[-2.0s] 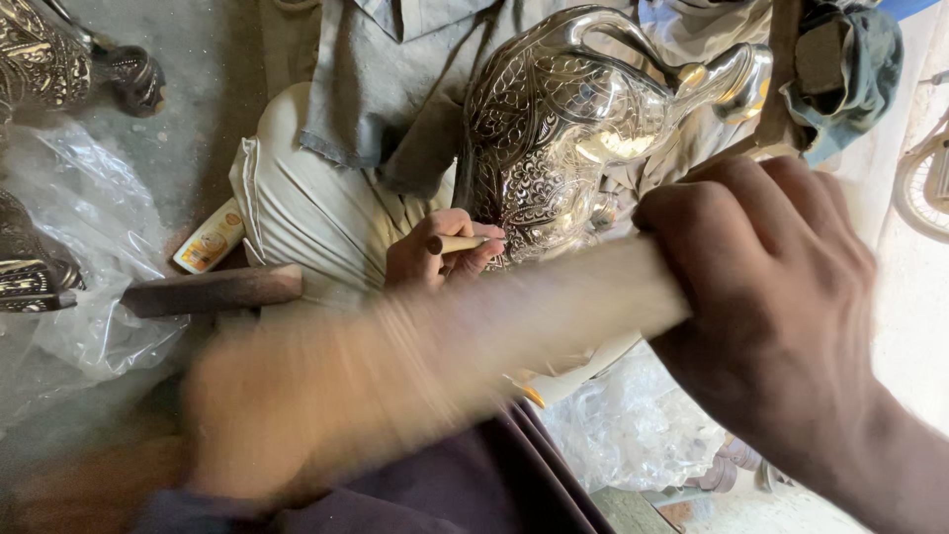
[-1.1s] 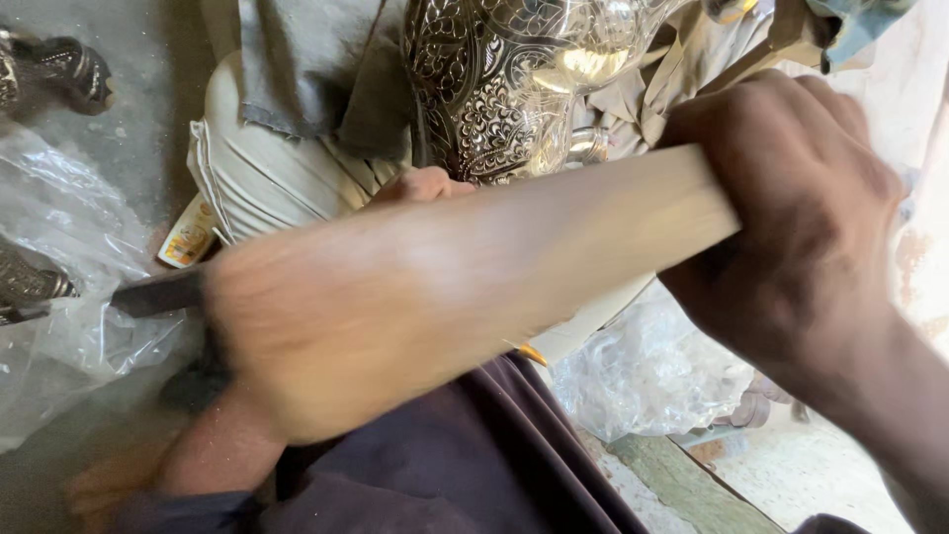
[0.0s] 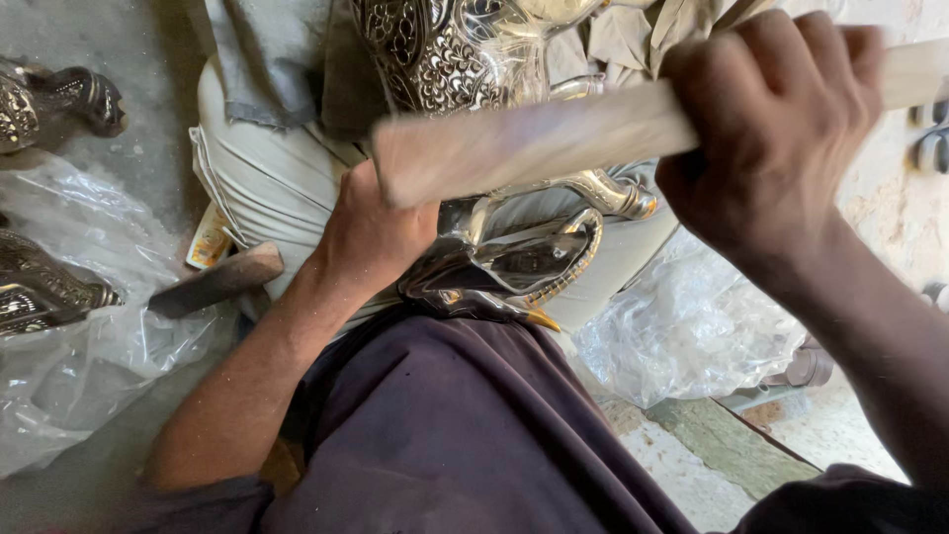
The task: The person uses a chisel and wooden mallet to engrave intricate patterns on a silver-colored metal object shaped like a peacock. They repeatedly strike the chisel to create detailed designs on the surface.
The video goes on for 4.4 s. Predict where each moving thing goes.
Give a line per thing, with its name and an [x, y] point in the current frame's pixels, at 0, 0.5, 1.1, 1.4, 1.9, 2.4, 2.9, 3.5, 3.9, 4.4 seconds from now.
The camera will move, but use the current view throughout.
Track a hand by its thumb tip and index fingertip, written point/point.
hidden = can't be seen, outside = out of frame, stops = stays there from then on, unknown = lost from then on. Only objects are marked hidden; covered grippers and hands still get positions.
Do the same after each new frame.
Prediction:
wooden mallet stick: [623, 126] [541, 101] [600, 132] [479, 151] [525, 198] [564, 178] [454, 234] [538, 188] [513, 213] [558, 181]
left hand: [445, 166]/[448, 154] [459, 172]/[447, 153] [455, 180]/[442, 167] [449, 183]/[446, 176] [462, 190]/[456, 163] [460, 197]/[453, 164] [465, 207]/[470, 176] [467, 204]/[471, 173] stops
right hand: [664, 67]/[689, 79] [720, 117]/[701, 98] [708, 126]/[709, 111] [660, 116]/[662, 101] [618, 149]/[617, 132] [617, 151]/[625, 122] [611, 158]/[654, 118] [610, 149]/[632, 138] [597, 178]/[634, 155] [594, 176]/[642, 159]

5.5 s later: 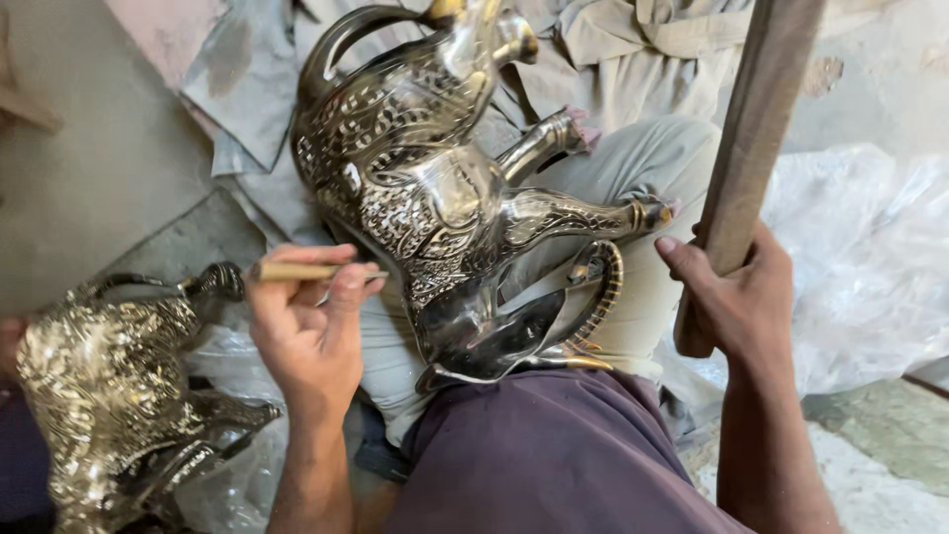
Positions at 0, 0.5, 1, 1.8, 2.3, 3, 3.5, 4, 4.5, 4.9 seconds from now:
wooden mallet stick: [753, 148] [846, 138] [655, 51] [607, 108] [621, 102] [694, 122] [622, 154] [677, 147] [615, 169] [618, 176]
small engraving chisel: [314, 273] [542, 98] [549, 100] [545, 115] [560, 119] [568, 135] [566, 148] [572, 146] [571, 159] [569, 163]
left hand: [356, 269]/[315, 249] [561, 127]/[543, 66] [561, 135]/[543, 92] [548, 146]/[540, 95] [559, 158]/[550, 112] [561, 168]/[561, 127] [559, 172]/[563, 134] [563, 177]/[561, 139] [564, 182]/[567, 143] [567, 185]/[565, 146]
right hand: [669, 241]/[697, 239] [730, 205]/[772, 171] [699, 168]/[739, 141] [684, 192]/[711, 168] [663, 215]/[697, 191] [665, 235]/[699, 218] [668, 246]/[704, 231] [669, 255]/[699, 231] [663, 266]/[696, 247] [655, 270]/[689, 245]

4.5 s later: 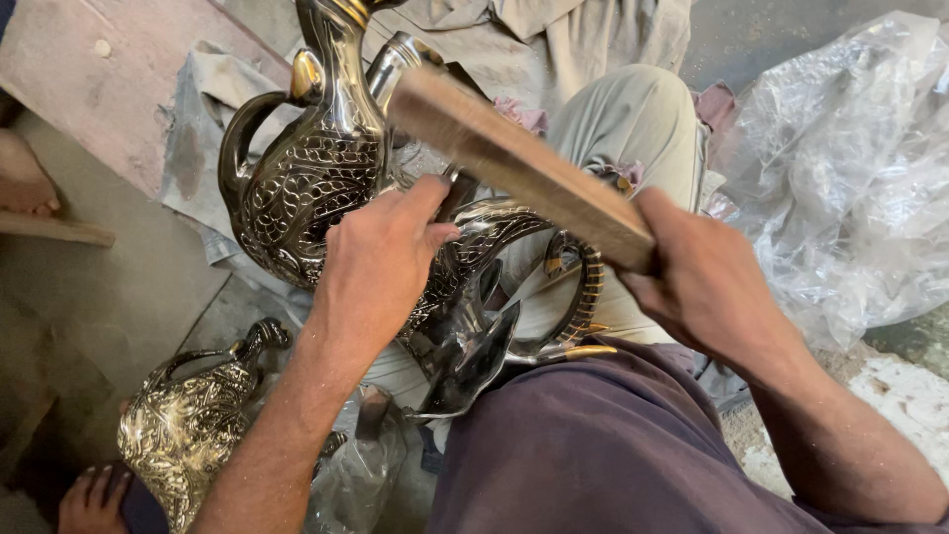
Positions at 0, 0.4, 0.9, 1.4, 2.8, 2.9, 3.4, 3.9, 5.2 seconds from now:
wooden mallet stick: [526, 171] [530, 177] [574, 139] [584, 156] [527, 213] [592, 170] [534, 200] [605, 173] [501, 240]
small engraving chisel: [452, 199] [454, 202] [463, 195] [463, 201] [458, 231] [475, 220] [479, 226] [477, 233] hidden
left hand: [454, 224]/[441, 187] [458, 225]/[445, 187] [463, 226]/[452, 184] [459, 226]/[452, 199] [459, 246]/[461, 205] [454, 244]/[468, 206] [450, 244]/[470, 211] [450, 255]/[471, 221] [437, 271]/[455, 246]
right hand: [611, 254]/[643, 222] [602, 261]/[635, 222] [604, 264]/[640, 222] [608, 272]/[634, 236] [610, 284]/[633, 247] [604, 283]/[633, 246] [614, 295]/[637, 261] [607, 289]/[627, 259] [584, 301]/[607, 264]

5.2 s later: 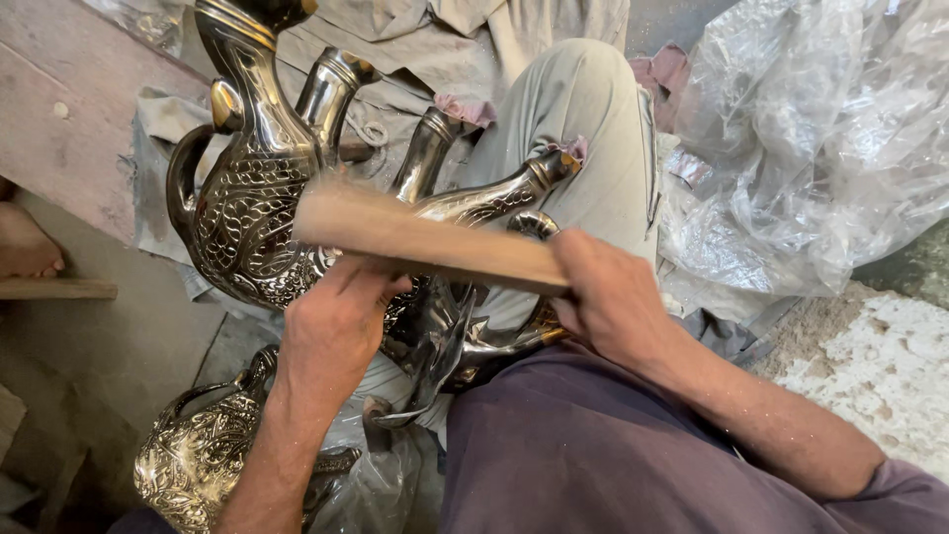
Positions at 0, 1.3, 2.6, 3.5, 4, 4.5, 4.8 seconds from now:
wooden mallet stick: [445, 245] [431, 259] [405, 245] [386, 189] [346, 253] [354, 280] [439, 113]
small engraving chisel: hidden hidden hidden [381, 281] [329, 341] [282, 395] [255, 426]
left hand: [385, 286]/[397, 259] [385, 292]/[387, 278] [384, 304]/[381, 283] [386, 301]/[370, 283] [379, 298]/[353, 280] [375, 304]/[358, 302] [270, 408]/[263, 410]
right hand: [540, 292]/[554, 252] [544, 288]/[547, 247] [532, 265]/[503, 220] [488, 240]/[480, 209] [465, 230]/[464, 214] [456, 232]/[441, 221] [451, 229]/[477, 191]

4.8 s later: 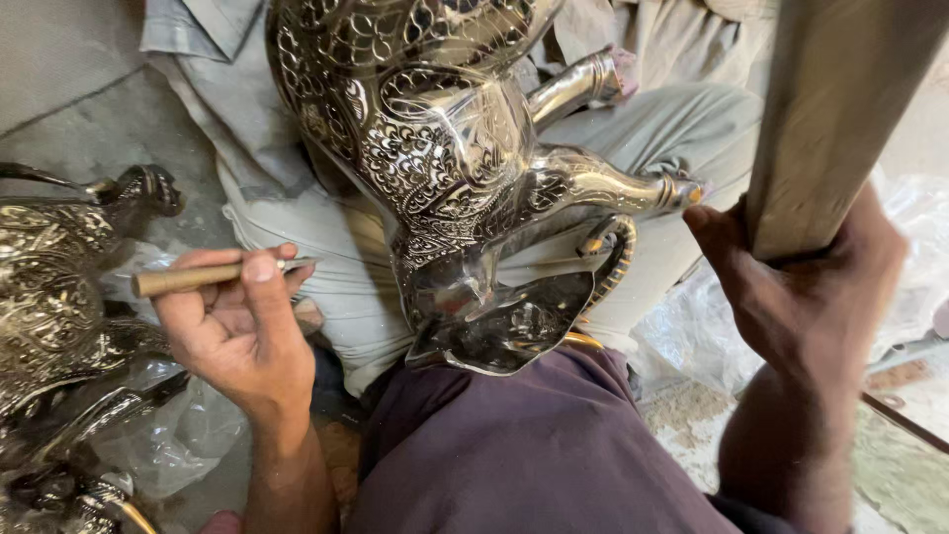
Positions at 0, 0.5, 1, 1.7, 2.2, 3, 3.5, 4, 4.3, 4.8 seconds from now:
wooden mallet stick: [830, 119] [848, 197] [783, 145] [764, 169] [603, 146] [719, 168] [685, 136] [677, 147] [776, 76] [675, 94]
small engraving chisel: [220, 274] [316, 224] [569, 172] [566, 199] [556, 194] [535, 165] [531, 176] [533, 171] [519, 175] [530, 174]
left hand: [262, 263]/[236, 259] [365, 228]/[320, 192] [549, 199]/[587, 151] [526, 192]/[577, 183] [514, 186]/[574, 176] [507, 178]/[527, 154] [491, 180]/[520, 160] [485, 173]/[523, 155] [475, 179]/[519, 150] [476, 175]/[513, 141]
right hand: [695, 220]/[753, 205] [757, 274]/[761, 261] [658, 291]/[718, 263] [619, 307]/[675, 273] [605, 298]/[649, 266] [626, 278]/[683, 228] [630, 253]/[700, 232] [627, 265]/[682, 229] [635, 266]/[699, 229] [638, 246]/[703, 233]

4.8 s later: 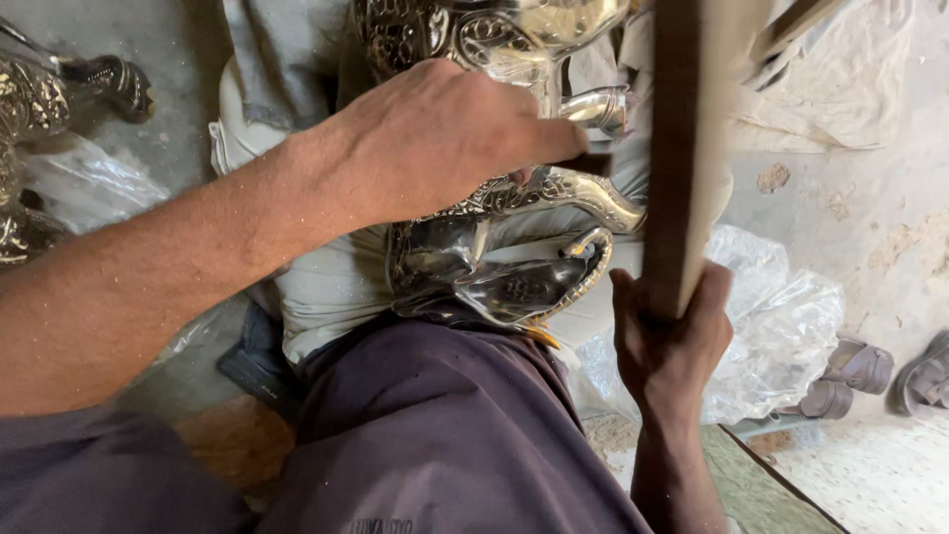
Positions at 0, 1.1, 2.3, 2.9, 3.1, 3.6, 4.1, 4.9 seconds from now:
wooden mallet stick: [685, 156] [712, 162] [807, 194] [678, 133] [848, 190] [479, 86] [450, 115] [334, 158]
small engraving chisel: [578, 163] [568, 163] [549, 167] [558, 192] [413, 119] [429, 186] [433, 174] hidden
left hand: [522, 146]/[578, 125] [523, 134]/[574, 125] [519, 145]/[565, 128] [510, 146]/[543, 145] [438, 142]/[430, 124] [465, 181]/[441, 175] [463, 172]/[456, 157] [481, 172]/[475, 160]
right hand: [609, 277]/[669, 280] [619, 277]/[672, 269] [629, 267]/[670, 265] [620, 265]/[663, 270] [665, 261]/[718, 234] [577, 128]/[600, 71] [485, 84]/[487, 50] [518, 84]/[513, 84]

